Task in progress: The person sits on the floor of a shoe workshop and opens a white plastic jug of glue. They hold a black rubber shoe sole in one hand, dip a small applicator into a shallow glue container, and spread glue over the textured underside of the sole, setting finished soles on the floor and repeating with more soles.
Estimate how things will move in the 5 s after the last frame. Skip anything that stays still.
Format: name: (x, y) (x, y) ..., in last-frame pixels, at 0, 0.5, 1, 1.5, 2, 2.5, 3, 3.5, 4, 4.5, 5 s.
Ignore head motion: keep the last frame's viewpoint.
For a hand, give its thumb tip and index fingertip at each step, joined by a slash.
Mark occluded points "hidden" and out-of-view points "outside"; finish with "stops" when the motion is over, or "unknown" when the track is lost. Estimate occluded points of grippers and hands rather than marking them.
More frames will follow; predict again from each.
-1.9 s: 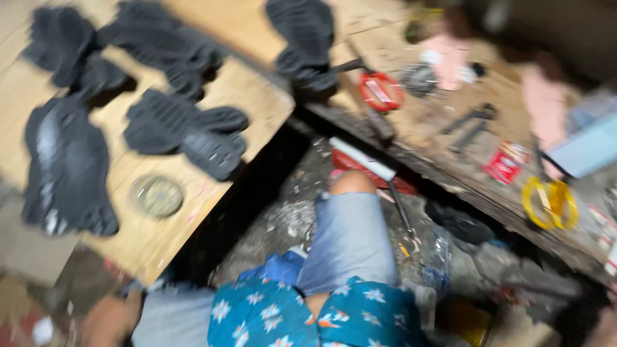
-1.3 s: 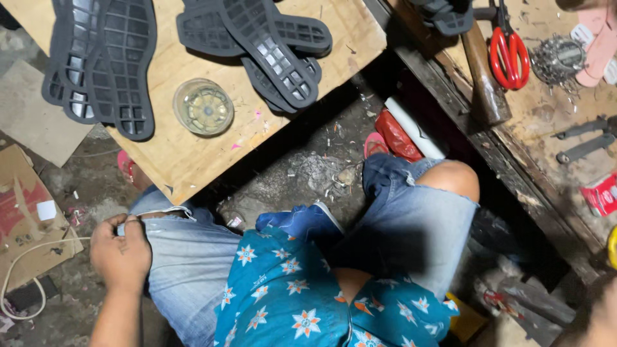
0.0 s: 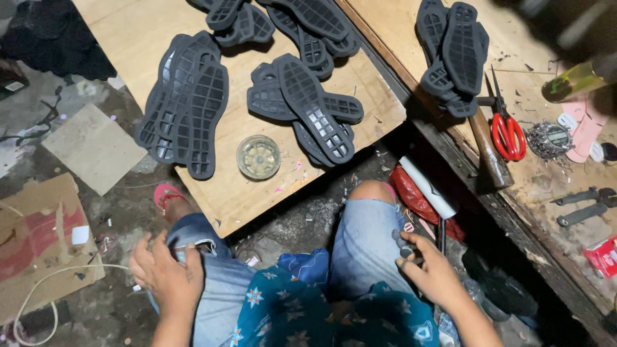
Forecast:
black rubber shoe sole: (462, 48) (462, 48) (463, 48) (428, 78) (272, 229) (327, 157) (467, 56) (467, 63) stops
black rubber shoe sole: (313, 13) (313, 13) (313, 13) (313, 13) (313, 13) (313, 13) (313, 13) (304, 4) outside (285, 195) (237, 229)
small glue applicator with gray tip: (404, 246) (412, 182) (493, 86) (506, 84) (384, 184) (446, 128) (502, 98) (359, 40) outside (370, 180) (361, 217)
left hand: (193, 245)/(164, 229) (175, 291)/(153, 279) (188, 273)/(170, 262) (200, 271)/(186, 258) (164, 272)/(178, 237) (172, 275)/(184, 243) (176, 263)/(169, 250) (193, 248)/(183, 240) (187, 240)/(180, 234) (233, 252)/(240, 220) (203, 245)/(202, 208)
right hand: (402, 260)/(404, 235) (400, 184)/(404, 175) (467, 69)/(477, 78) (473, 93)/(475, 81) (360, 196)/(348, 188) (413, 136)/(407, 123) (480, 87)/(481, 87) (341, 38)/(352, 23) outside (344, 189)/(334, 173) (349, 232)/(342, 206)

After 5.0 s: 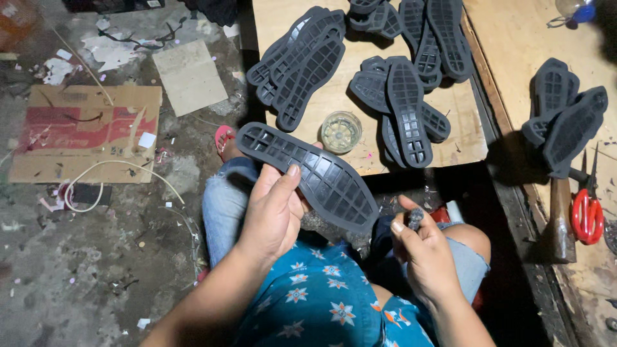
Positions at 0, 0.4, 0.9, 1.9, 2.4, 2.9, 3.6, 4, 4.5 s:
black rubber shoe sole: (310, 175) (314, 194) (465, 19) (451, 32) stops
black rubber shoe sole: outside outside outside outside outside (365, 70) (312, 68) outside outside
small glue applicator with gray tip: (415, 219) (381, 212) (517, 3) (478, 208) (474, 205) (470, 200) stops
left hand: (294, 168)/(301, 141) (298, 186)/(307, 159) (244, 195)/(239, 180) (376, 80)/(375, 66) (380, 20)/outside outside outside outside outside
right hand: (399, 226)/(399, 203) (376, 222)/(360, 209) (496, 5)/(487, 9) (469, 206)/(477, 201) (465, 204)/(473, 198) (463, 199)/(469, 198) stops

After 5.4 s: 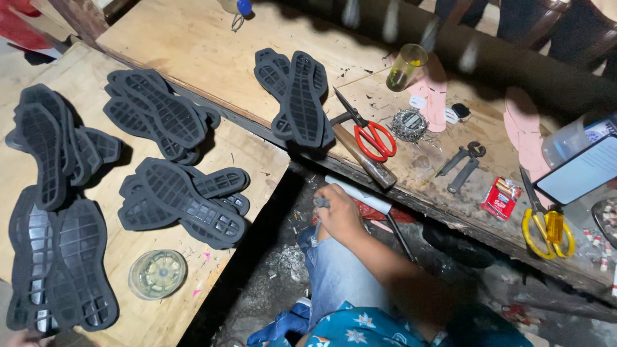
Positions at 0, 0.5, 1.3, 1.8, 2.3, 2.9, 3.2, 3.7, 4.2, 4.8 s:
black rubber shoe sole: (305, 99) (306, 97) (327, 156) outside outside outside outside outside outside outside
small glue applicator with gray tip: (321, 202) (340, 140) (380, 214) (277, 338) (189, 270) (162, 265) (163, 258) (161, 264) (145, 280) outside
right hand: (315, 200)/(318, 192) (319, 137)/(318, 145) (351, 208)/(347, 200) outside/(258, 341) (198, 279)/(188, 257) (167, 266)/(164, 255) (167, 264)/(163, 252) (166, 268)/(162, 257) (162, 280)/(158, 266) outside

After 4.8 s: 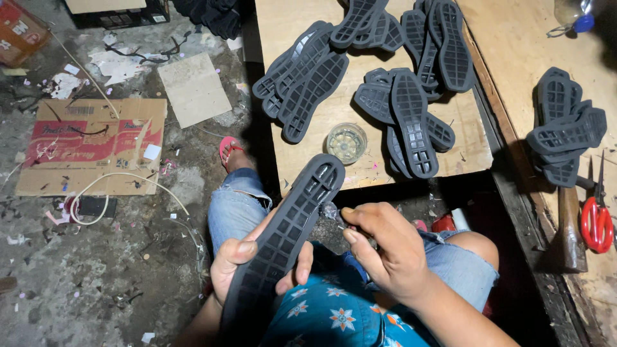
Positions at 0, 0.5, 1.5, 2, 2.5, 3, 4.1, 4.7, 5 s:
black rubber shoe sole: (280, 243) (285, 245) (254, 247) (270, 232) (283, 236) (286, 244) (290, 237) stops
small glue applicator with gray tip: (334, 213) (356, 194) (343, 142) (360, 157) (348, 199) (362, 186) (336, 227) (355, 196) (346, 201)
left hand: (248, 243)/(306, 212) (249, 238)/(311, 212) (217, 233)/(283, 207) (235, 231)/(290, 183) (244, 240)/(300, 186) (245, 244)/(305, 194) (255, 243)/(304, 191) stops
right hand: (352, 226)/(354, 206) (361, 219)/(365, 200) (348, 150)/(350, 139) (376, 171)/(376, 156) (360, 220)/(364, 203) (373, 212)/(376, 196) (362, 226)/(355, 214) (371, 209)/(374, 195) (358, 219)/(362, 204)

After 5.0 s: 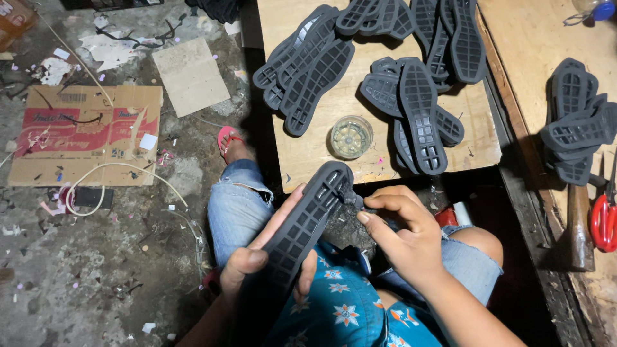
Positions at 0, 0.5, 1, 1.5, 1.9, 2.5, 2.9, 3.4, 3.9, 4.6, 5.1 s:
black rubber shoe sole: (294, 241) (303, 239) (301, 238) (298, 239) (267, 236) (263, 236) (270, 220) (295, 221) (298, 225) (305, 208) (317, 209)
small glue applicator with gray tip: (352, 200) (343, 210) (348, 217) (329, 226) (369, 143) (351, 141) (358, 135) (343, 198) (334, 216) (351, 214) (356, 206)
left hand: (258, 252)/(305, 190) (281, 262)/(306, 190) (281, 254)/(308, 189) (268, 247)/(310, 189) (234, 217)/(291, 195) (222, 229)/(272, 183) (233, 223)/(279, 166) (251, 245)/(305, 172) (264, 231)/(305, 168) (266, 196)/(320, 177) (284, 204)/(333, 174)
right hand: (365, 218)/(369, 204) (354, 226)/(358, 209) (356, 230)/(358, 205) (341, 239)/(340, 217) (374, 150)/(377, 139) (358, 151)/(359, 140) (365, 141)/(367, 131) (357, 208)/(359, 192) (347, 237)/(345, 220) (369, 225)/(359, 205) (370, 220)/(369, 204)

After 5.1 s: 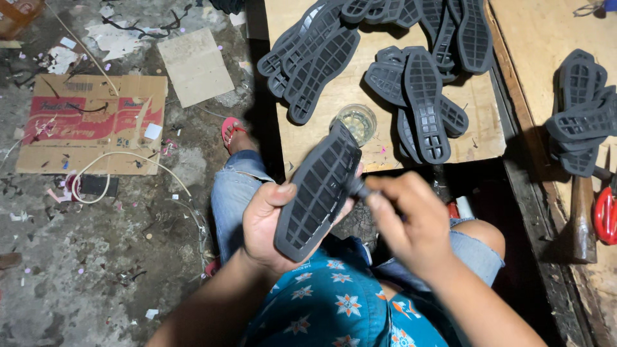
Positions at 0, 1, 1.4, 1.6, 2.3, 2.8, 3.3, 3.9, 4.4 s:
black rubber shoe sole: (319, 191) (306, 171) (328, 185) (320, 188) (302, 195) (299, 217) (260, 231) (253, 233) (270, 221)
small glue applicator with gray tip: (359, 189) (307, 238) (300, 227) (311, 246) (332, 185) (326, 190) (369, 128) (359, 127) (336, 184)
left hand: (287, 185)/(336, 157) (276, 170)/(320, 129) (300, 168)/(346, 147) (293, 170)/(343, 154) (242, 183)/(321, 164) (322, 255)/(296, 161) (241, 190)/(287, 183) (242, 216)/(285, 183) (255, 220)/(297, 175)
right hand: (371, 203)/(371, 188) (325, 248)/(321, 227) (323, 248)/(316, 225) (327, 261)/(318, 238) (343, 202)/(344, 180) (339, 207)/(337, 188) (375, 137)/(377, 124) (366, 133)/(367, 124) (354, 197)/(353, 180)

